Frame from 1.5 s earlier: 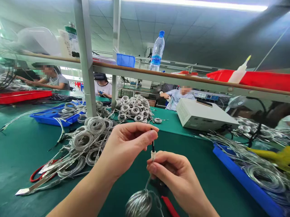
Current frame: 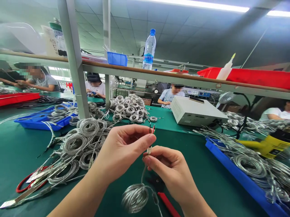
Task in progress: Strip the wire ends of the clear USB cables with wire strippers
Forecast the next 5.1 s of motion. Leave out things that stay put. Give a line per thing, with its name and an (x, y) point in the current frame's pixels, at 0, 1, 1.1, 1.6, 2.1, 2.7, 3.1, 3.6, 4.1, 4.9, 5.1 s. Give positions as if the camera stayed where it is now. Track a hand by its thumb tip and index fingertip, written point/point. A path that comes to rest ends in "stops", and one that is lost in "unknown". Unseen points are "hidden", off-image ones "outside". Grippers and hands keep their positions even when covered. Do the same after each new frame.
coiled clear USB cable: (135, 198) (130, 193) (125, 191) (117, 161) (134, 192) (141, 200) (140, 205) (140, 203) (140, 204) stops
left hand: (157, 135)/(155, 134) (143, 123)/(147, 127) (136, 118)/(140, 121) (128, 115)/(133, 118) (153, 133)/(155, 136) (154, 135)/(157, 138) (153, 136)/(157, 138) (153, 136)/(156, 140) (155, 134)/(157, 140) (154, 138)/(153, 141) (154, 138)/(151, 141)
right hand: (143, 157)/(143, 161) (135, 173)/(128, 167) (131, 186)/(121, 179) (131, 161)/(131, 164) (141, 155)/(139, 165) (144, 155)/(146, 174) (143, 157)/(146, 176) (143, 157)/(144, 174) stops

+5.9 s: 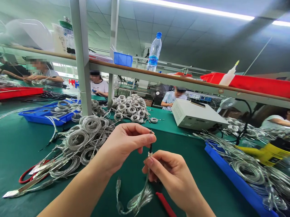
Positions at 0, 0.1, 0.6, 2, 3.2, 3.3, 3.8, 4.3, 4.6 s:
coiled clear USB cable: (140, 198) (141, 198) (150, 199) (145, 203) (151, 200) (150, 201) (152, 203) (154, 203) (153, 205)
left hand: (158, 137)/(151, 137) (157, 136)/(152, 137) (164, 144)/(161, 148) (178, 149)/(173, 159) (181, 156)/(176, 162) (179, 155)/(176, 163) (179, 155)/(173, 177) (174, 156)/(172, 166) (181, 155)/(180, 164)
right hand: (146, 156)/(144, 171) (146, 156)/(145, 172) (150, 154)/(146, 155) (175, 145)/(173, 148) (176, 145)/(173, 152) (176, 145)/(173, 152) (176, 144)/(176, 155) (180, 141)/(181, 152) (180, 143)/(180, 154)

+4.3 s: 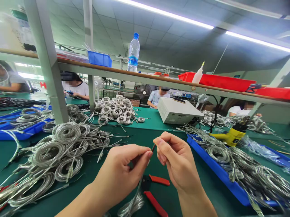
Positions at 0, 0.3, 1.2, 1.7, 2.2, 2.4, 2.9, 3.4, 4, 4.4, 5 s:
coiled clear USB cable: (131, 205) (129, 209) (130, 191) (127, 194) (123, 207) (125, 198) (123, 204) (127, 189) (125, 197) stops
left hand: (152, 153)/(151, 163) (157, 152)/(157, 160) (142, 140)/(143, 145) (139, 140)/(138, 143) (140, 143)/(137, 147) (141, 143)/(137, 146) (142, 140)/(140, 144) (139, 137)/(136, 134) (141, 139)/(139, 141) (142, 139)/(141, 141) (137, 138)/(138, 139)
right hand: (156, 138)/(158, 148) (156, 139)/(157, 150) (146, 142)/(143, 141) (134, 151)/(133, 154) (136, 152)/(136, 164) (136, 151)/(135, 162) (139, 148)/(136, 157) (140, 146)/(136, 152) (136, 150)/(134, 155) stops

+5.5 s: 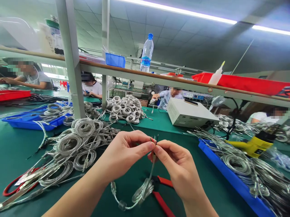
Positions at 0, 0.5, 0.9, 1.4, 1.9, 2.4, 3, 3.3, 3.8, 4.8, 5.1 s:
coiled clear USB cable: (143, 192) (144, 191) (141, 195) (146, 188) (136, 203) (139, 204) (142, 200) (141, 205) (144, 202) (145, 195) (141, 199)
left hand: (157, 143)/(158, 146) (158, 146)/(155, 148) (158, 142)/(154, 145) (170, 154)/(165, 159) (166, 146)/(163, 156) (165, 144)/(163, 157) (165, 146)/(162, 157) (166, 148)/(162, 157) (168, 150)/(166, 162) (167, 148)/(166, 155) (164, 144)/(160, 148)
right hand: (154, 146)/(151, 151) (151, 148)/(149, 152) (151, 149)/(148, 151) (166, 140)/(166, 147) (166, 141)/(164, 146) (172, 137)/(162, 145) (169, 139)/(162, 148) (166, 143)/(162, 149) (168, 142)/(163, 146) (165, 142)/(163, 146) (165, 142)/(162, 145)

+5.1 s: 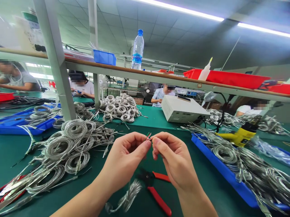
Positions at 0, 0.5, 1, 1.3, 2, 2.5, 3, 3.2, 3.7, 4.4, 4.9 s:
coiled clear USB cable: (130, 195) (73, 196) outside outside (85, 199) stops
red-handled wire strippers: (153, 184) (153, 184) (154, 186) (156, 180) (153, 181) (149, 185) (147, 185) (147, 184) (148, 185) (148, 180) (148, 183)
left hand: (153, 140)/(151, 144) (86, 109)/(82, 113) (140, 177)/(133, 178) (141, 162)/(136, 165) (140, 162)/(138, 169) stops
right hand: (154, 137)/(152, 140) (147, 153)/(146, 158) (154, 206)/(152, 172) (159, 189)/(155, 170) (154, 176)/(148, 183) (150, 181)/(145, 194) (148, 184)/(143, 192) (148, 184)/(144, 192) (147, 184)/(146, 196) (147, 182)/(146, 191) (147, 182)/(145, 190)

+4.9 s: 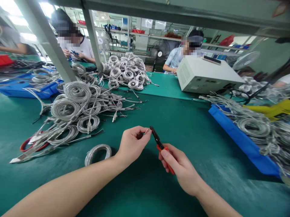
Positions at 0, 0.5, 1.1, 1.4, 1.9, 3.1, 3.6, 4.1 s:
left hand: (153, 130)/(152, 134) (153, 130)/(152, 134) (154, 128)/(150, 132) (153, 130)/(147, 134) (152, 132)/(144, 135) (153, 128)/(146, 133) stops
right hand: (162, 148)/(158, 153) (161, 149)/(158, 154) (160, 149)/(161, 141) (163, 149)/(163, 139) (159, 152)/(159, 147) (169, 146)/(161, 150) (166, 149)/(157, 150) (165, 148)/(159, 150)

